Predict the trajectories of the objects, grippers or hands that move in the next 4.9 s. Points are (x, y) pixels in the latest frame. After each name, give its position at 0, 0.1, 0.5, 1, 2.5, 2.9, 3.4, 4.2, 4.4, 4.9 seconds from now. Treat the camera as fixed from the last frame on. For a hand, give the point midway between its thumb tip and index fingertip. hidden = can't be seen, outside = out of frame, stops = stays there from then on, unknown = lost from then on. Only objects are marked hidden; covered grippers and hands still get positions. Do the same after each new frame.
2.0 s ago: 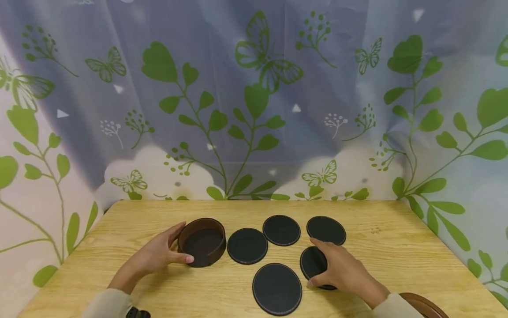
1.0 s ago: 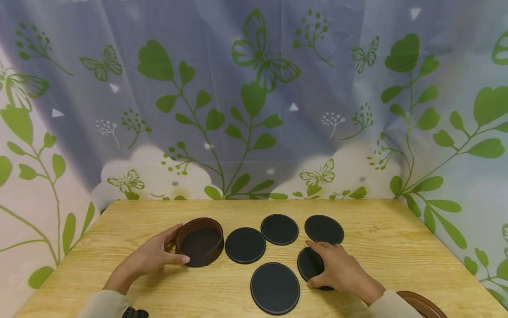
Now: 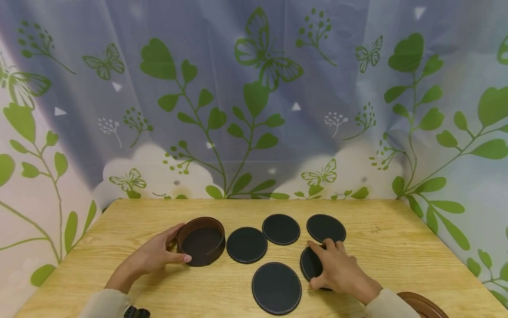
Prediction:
round black coaster: (318, 265) (318, 265) (305, 253) (260, 238) (200, 235) stops
right hand: (306, 256) (307, 256) (294, 246) (251, 234) (194, 230) stops

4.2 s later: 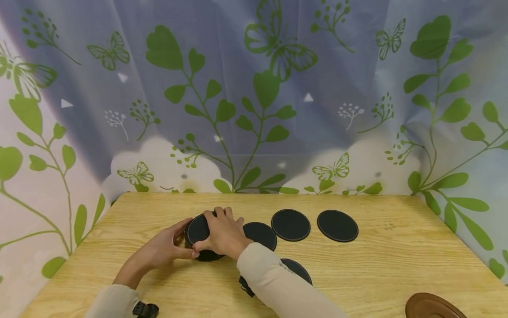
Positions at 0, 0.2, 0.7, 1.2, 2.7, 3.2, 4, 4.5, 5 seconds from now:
round black coaster: (337, 225) (337, 225) (337, 225) (337, 225) (337, 225) (337, 226) (335, 224) (326, 219) (299, 215)
right hand: (202, 224) (203, 225) (204, 224) (208, 223) (326, 216) (327, 218) (325, 214) (315, 211) (288, 211)

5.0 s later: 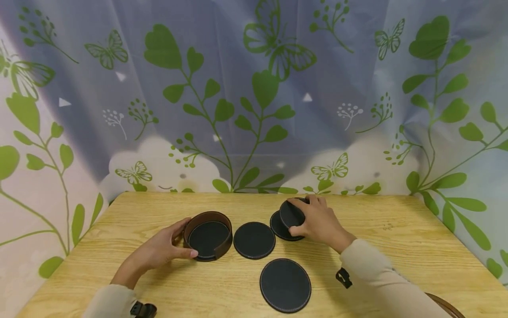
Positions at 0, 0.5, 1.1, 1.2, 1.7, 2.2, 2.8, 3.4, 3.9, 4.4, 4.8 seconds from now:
round black coaster: (298, 215) (260, 216) (220, 224) (217, 226) (205, 229) (203, 230) (205, 236) stops
right hand: (287, 211) (251, 214) (214, 222) (211, 222) (199, 225) (197, 225) (200, 228) (209, 222) (240, 210) (273, 208) (281, 213)

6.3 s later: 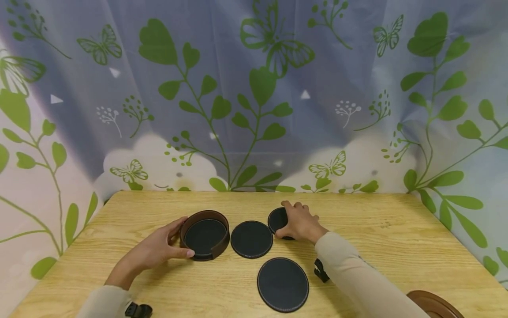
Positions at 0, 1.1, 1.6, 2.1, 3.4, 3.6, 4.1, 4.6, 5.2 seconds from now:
round black coaster: (286, 222) (250, 216) (221, 222) (206, 227) (201, 230) (202, 232) (205, 235) stops
right hand: (277, 215) (241, 213) (214, 220) (200, 223) (195, 226) (196, 226) (202, 223) (220, 219) (239, 229)

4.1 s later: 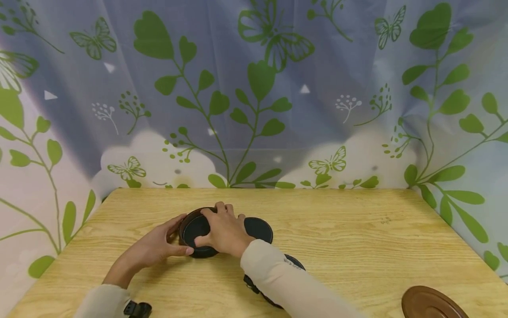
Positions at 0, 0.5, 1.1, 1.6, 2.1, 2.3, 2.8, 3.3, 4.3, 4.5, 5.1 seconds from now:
round black coaster: (255, 233) (255, 233) (255, 233) (250, 236) (250, 236) (251, 236) (249, 232) (250, 226) (213, 222) (205, 225) (199, 227)
right hand: (201, 221) (219, 216) (238, 226) (242, 229) (242, 229) (242, 229) (240, 229) (240, 222) (209, 220) (203, 220) (195, 225)

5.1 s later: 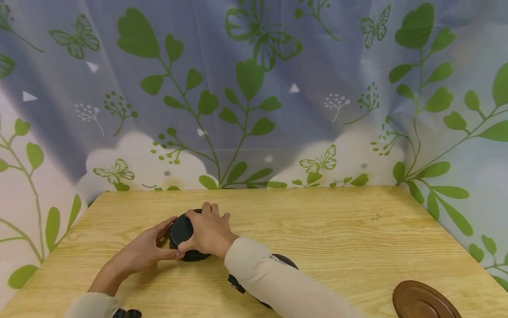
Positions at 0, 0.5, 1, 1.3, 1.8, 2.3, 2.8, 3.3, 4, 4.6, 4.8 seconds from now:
right hand: (186, 227) (186, 227) (186, 227) (187, 227) (201, 229) (227, 238) (259, 251) (265, 267) (266, 275) stops

